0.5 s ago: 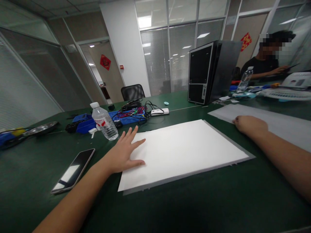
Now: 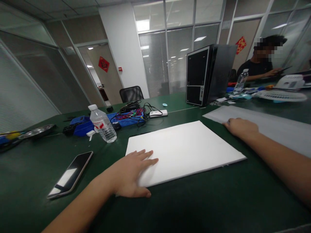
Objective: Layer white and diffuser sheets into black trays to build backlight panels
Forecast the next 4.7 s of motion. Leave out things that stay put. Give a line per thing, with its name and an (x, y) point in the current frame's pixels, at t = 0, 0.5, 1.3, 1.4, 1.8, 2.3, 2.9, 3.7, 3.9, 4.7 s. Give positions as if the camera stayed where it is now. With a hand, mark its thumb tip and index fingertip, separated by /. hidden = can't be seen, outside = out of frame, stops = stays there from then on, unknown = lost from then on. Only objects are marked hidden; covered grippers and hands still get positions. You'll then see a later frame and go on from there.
translucent diffuser sheet: (267, 127) (260, 130) (186, 144) (188, 142) (177, 147) (175, 155) (173, 155) (171, 153) (172, 153) (175, 156)
translucent diffuser sheet: hidden hidden (264, 129) (264, 129) (264, 129) (264, 129) (264, 129) (264, 129) (264, 129) (271, 127)
left hand: (148, 199)/(157, 159) (148, 191)/(155, 158) (136, 149)/(135, 146) (133, 149)/(129, 144) (133, 149)/(130, 142) (140, 154)/(132, 142) (137, 154)/(136, 144) (139, 153)/(135, 143) (140, 154)/(137, 144) (141, 198)/(153, 163)
right hand: (224, 122)/(230, 125) (226, 116)/(228, 117) (203, 123)/(204, 123) (211, 122)/(213, 123) (205, 129)/(204, 130) (204, 127)/(202, 126) (200, 147)/(192, 133) (187, 182)/(173, 159) (181, 181)/(171, 161) (226, 122)/(232, 124)

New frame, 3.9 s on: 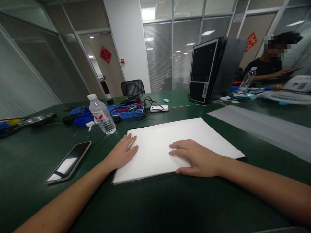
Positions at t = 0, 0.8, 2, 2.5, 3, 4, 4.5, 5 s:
black panel tray: (180, 172) (180, 172) (180, 172) (180, 172) (180, 172) (180, 172) (182, 166) (182, 164)
translucent diffuser sheet: (267, 128) (274, 129) (206, 131) (177, 146) (173, 147) (173, 148) (174, 140) (174, 139)
left hand: (138, 147)/(136, 137) (137, 190)/(151, 156) (133, 142)/(127, 137) (133, 142)/(130, 136) (131, 145)/(129, 136) stops
right hand: (178, 176)/(169, 155) (228, 121)/(233, 124) (222, 123)/(227, 124) (202, 128)/(204, 126) (203, 129)/(203, 124) (207, 127)/(204, 120) unknown

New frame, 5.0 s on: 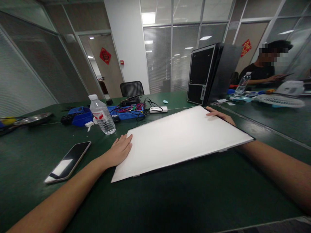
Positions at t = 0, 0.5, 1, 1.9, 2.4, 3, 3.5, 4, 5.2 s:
black panel tray: (181, 162) (181, 151) (178, 133) (182, 124) (213, 121) (245, 118) (183, 137) (170, 147) (171, 167)
translucent diffuser sheet: (174, 138) (173, 136) (174, 126) hidden hidden hidden (262, 128) (262, 128) (252, 127)
left hand: (131, 145)/(131, 136) (125, 141)/(129, 134) (130, 144)/(134, 136) (136, 144)/(135, 127) (133, 141)/(126, 134) (133, 141)/(126, 134) (133, 141)/(127, 135) (128, 138)/(128, 133) (129, 141)/(129, 135)
right hand: (209, 124)/(206, 118) (212, 119)/(211, 120) (226, 110)/(237, 99) (218, 115)/(215, 110) unknown

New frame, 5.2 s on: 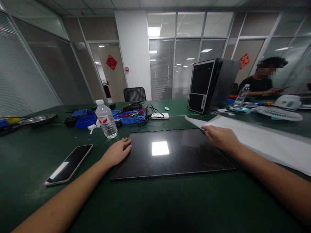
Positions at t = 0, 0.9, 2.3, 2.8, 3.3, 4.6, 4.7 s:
translucent diffuser sheet: hidden (267, 141) (272, 144) (251, 141) (212, 143) (176, 150) (171, 151)
translucent diffuser sheet: (250, 138) (181, 148) (173, 157) (173, 157) (173, 157) hidden hidden
right hand: (208, 133)/(203, 128) (194, 145)/(193, 145) (222, 133)/(222, 133) (209, 133)/(209, 133) (199, 141)/(197, 139) (201, 143)/(198, 141) (198, 144)/(195, 142)

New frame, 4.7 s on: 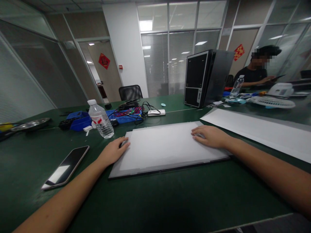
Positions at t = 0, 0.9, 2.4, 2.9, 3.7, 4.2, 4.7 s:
translucent diffuser sheet: (262, 131) (266, 131) (183, 138) (182, 141) (165, 148) (163, 151) (163, 151)
translucent diffuser sheet: (168, 146) (163, 162) (163, 162) (163, 162) hidden hidden hidden
right hand: (194, 138)/(191, 135) (224, 122)/(225, 124) (196, 134)/(194, 134) (204, 128)/(203, 128) (200, 132)/(198, 132) (212, 124)/(212, 118) (217, 124)/(220, 125)

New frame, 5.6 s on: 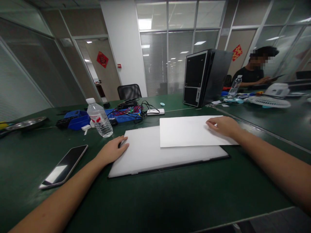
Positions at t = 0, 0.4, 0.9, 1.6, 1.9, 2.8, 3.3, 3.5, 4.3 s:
black panel tray: (170, 168) (170, 168) (170, 168) (170, 168) (170, 168) (170, 168) (168, 163) (168, 159) (171, 143)
opaque white sheet: (194, 131) (189, 133) (171, 143) (165, 146) (164, 145) (163, 146) (164, 143) (164, 141) (165, 134)
left hand: (128, 144)/(127, 138) (128, 144)/(127, 138) (128, 143)/(127, 137) (128, 144)/(127, 138) (129, 144)/(127, 138) (129, 145)/(127, 138) (125, 140)/(126, 138) (121, 144)/(125, 138) (127, 145)/(129, 135)
right hand: (208, 124)/(207, 125) (208, 126)/(208, 127) (192, 135)/(191, 134) (184, 143)/(183, 140) (184, 163)/(172, 144) (182, 169)/(174, 158) (182, 164)/(182, 166) (185, 162)/(184, 161) (192, 142)/(187, 142)

